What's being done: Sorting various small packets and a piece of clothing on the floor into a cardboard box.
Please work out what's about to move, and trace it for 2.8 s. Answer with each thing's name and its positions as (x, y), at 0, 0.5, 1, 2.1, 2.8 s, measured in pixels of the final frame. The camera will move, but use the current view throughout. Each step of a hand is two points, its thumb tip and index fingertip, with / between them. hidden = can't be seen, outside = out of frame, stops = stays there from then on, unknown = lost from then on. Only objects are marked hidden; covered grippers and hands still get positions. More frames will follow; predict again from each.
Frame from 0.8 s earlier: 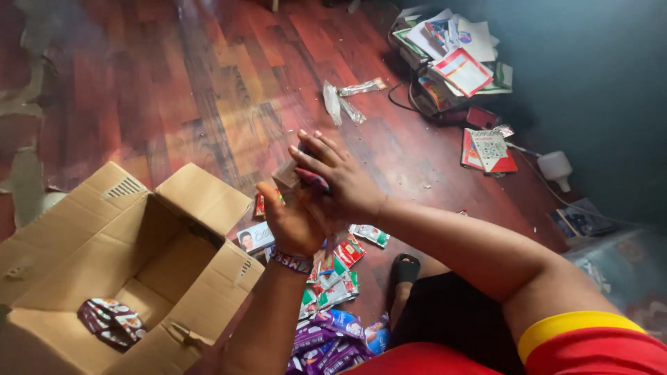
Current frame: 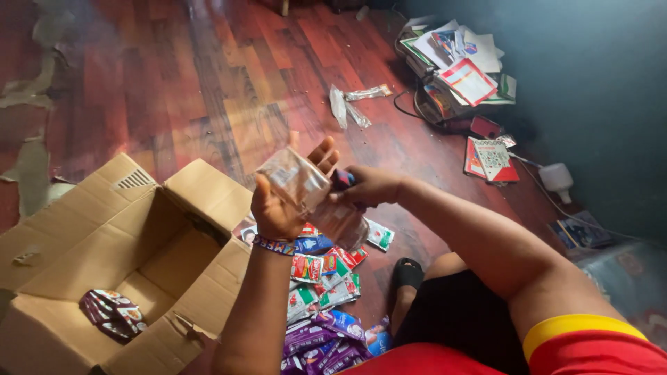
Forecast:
strip of clear brownish sachets: (310, 194) (294, 183) (277, 170) (362, 174) (365, 161)
dark blue and pink cloth: (343, 180) (310, 200) (304, 186) (388, 157) (420, 119)
left hand: (254, 178)/(298, 128) (276, 177)/(317, 146) (233, 173)/(286, 145) (307, 190)/(309, 180) (345, 202)/(337, 179)
right hand: (332, 197)/(337, 196) (301, 229)/(303, 168) (307, 221)/(300, 169) (391, 181)/(370, 168) (453, 72)/(394, 93)

